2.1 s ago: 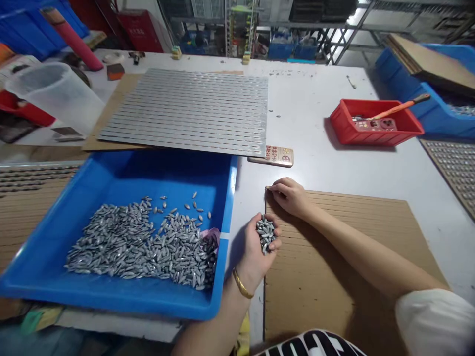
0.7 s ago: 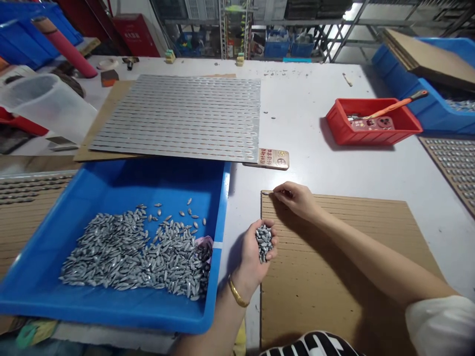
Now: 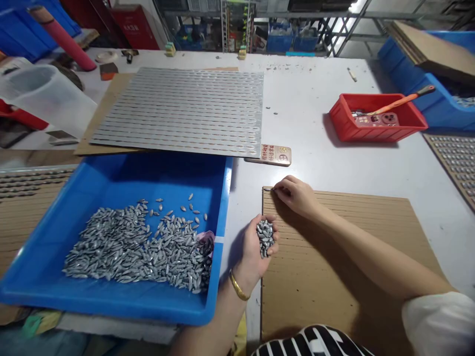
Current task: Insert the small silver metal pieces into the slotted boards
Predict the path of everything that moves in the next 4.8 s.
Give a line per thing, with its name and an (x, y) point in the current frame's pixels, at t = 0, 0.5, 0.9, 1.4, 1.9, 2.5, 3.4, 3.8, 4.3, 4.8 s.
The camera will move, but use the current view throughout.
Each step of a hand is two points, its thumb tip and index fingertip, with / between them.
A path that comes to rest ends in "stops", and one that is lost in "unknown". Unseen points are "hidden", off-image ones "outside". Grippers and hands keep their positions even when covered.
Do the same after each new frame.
right hand: (279, 191)/(275, 190) (271, 224)/(262, 226) (272, 229)/(269, 230) (274, 199)/(271, 198) (269, 195)/(266, 196) (270, 227)/(260, 228) (283, 206)/(279, 209) (281, 199)/(274, 199) (278, 218)/(268, 213) (277, 220)/(273, 223)

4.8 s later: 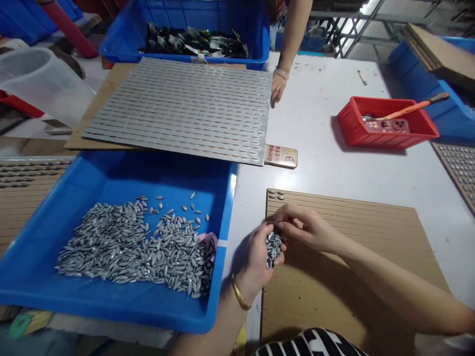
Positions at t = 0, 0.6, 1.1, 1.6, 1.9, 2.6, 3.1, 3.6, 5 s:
small silver metal piece: (274, 223) (272, 203) stops
small silver metal piece: hidden hidden hidden hidden (275, 228) (280, 201) stops
right hand: (283, 224)/(278, 226) (279, 204)/(275, 205) (276, 203)/(271, 202) (279, 218)/(270, 217) (278, 232)/(276, 234) (286, 204)/(280, 206) (279, 227)/(270, 226) (282, 213)/(280, 212) (280, 212)/(271, 207)

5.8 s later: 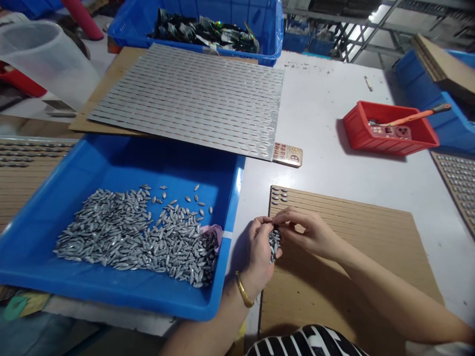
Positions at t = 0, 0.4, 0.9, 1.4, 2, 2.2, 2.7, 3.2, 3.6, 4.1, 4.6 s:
small silver metal piece: hidden (280, 224) (286, 221) (286, 204) stops
small silver metal piece: hidden hidden hidden hidden hidden hidden (280, 224) (276, 209) stops
small silver metal piece: hidden hidden hidden hidden hidden hidden hidden hidden hidden (287, 229) (286, 209)
left hand: (273, 226)/(273, 222) (278, 227)/(277, 226) (270, 220)/(276, 222) (278, 222)/(282, 223) (282, 223)/(285, 224) (284, 224)/(285, 226) (284, 226)/(281, 228) (275, 227)/(276, 221) (279, 225)/(276, 220) (285, 228)/(278, 229) (275, 226)/(276, 221)
right hand: (284, 230)/(275, 227) (288, 229)/(281, 227) (292, 223)/(289, 223) (294, 209)/(284, 206) (292, 208)/(284, 206) (290, 219)/(280, 210) (291, 228)/(283, 227) (285, 215)/(275, 212) (285, 216)/(275, 212) (292, 232)/(286, 232) (295, 214)/(284, 212)

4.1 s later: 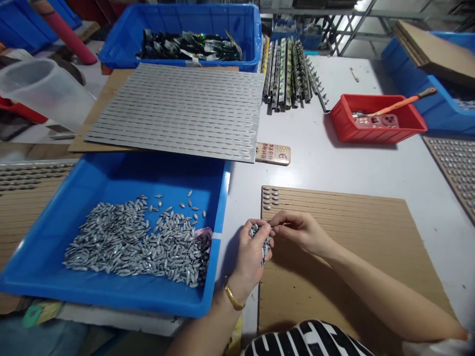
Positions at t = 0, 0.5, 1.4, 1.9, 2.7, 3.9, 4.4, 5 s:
small silver metal piece: (272, 226) (275, 207) stops
small silver metal piece: hidden hidden (266, 224) (266, 213) stops
small silver metal piece: hidden hidden hidden hidden (266, 226) (276, 212) stops
right hand: (277, 230)/(273, 229) (284, 212)/(274, 210) (272, 228)/(269, 226) (273, 218)/(263, 216) (276, 229)/(268, 226) (281, 216)/(277, 217) (283, 215)/(279, 217) (276, 234)/(269, 234)

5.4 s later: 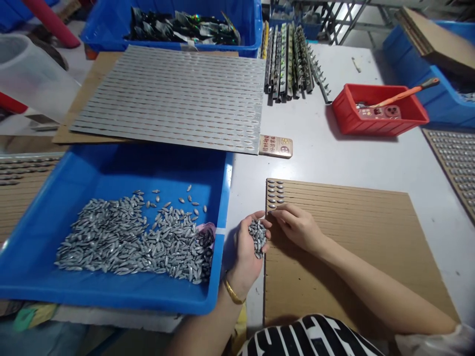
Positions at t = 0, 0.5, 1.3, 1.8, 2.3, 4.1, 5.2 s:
handful of small silver metal pieces: (258, 237) (261, 240) (254, 238) (258, 240) (259, 240) hidden (258, 252)
small silver metal piece: hidden hidden (291, 218) (282, 214) (280, 210) hidden hidden
right hand: (283, 217)/(273, 217) (280, 218)/(269, 213) (292, 216)/(292, 216) (290, 219)/(285, 218) (285, 211)/(280, 212) (275, 229)/(266, 232) (282, 226)/(269, 220)

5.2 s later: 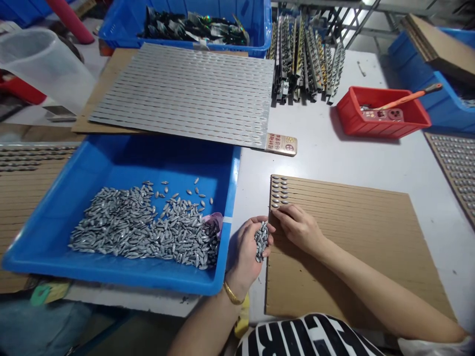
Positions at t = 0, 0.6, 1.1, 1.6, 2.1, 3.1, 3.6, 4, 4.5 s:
handful of small silver metal pieces: (261, 241) (264, 243) (264, 245) (264, 246) (264, 246) (262, 244) (256, 242) (253, 243) (248, 240)
small silver metal piece: hidden (270, 222) (284, 212) (284, 210) (283, 209) (285, 211) hidden hidden hidden
small silver metal piece: hidden hidden hidden hidden hidden (272, 227) (278, 219) (275, 216) hidden
small silver metal piece: hidden hidden hidden hidden hidden hidden (264, 262) (258, 280) (258, 280)
left hand: (263, 224)/(265, 219) (270, 225)/(267, 229) (269, 228)/(270, 223) (271, 228)/(272, 224) (271, 229)/(272, 224) (271, 230)/(270, 226) (258, 223)/(263, 224) (253, 221)/(259, 225) (247, 222)/(251, 223)
right hand: (285, 219)/(272, 213) (278, 225)/(275, 225) (289, 216)/(284, 217) (288, 215)/(282, 214) (288, 213)/(283, 213) (277, 230)/(275, 226) (284, 223)/(281, 223) (281, 219)/(274, 221) (271, 228)/(264, 223)

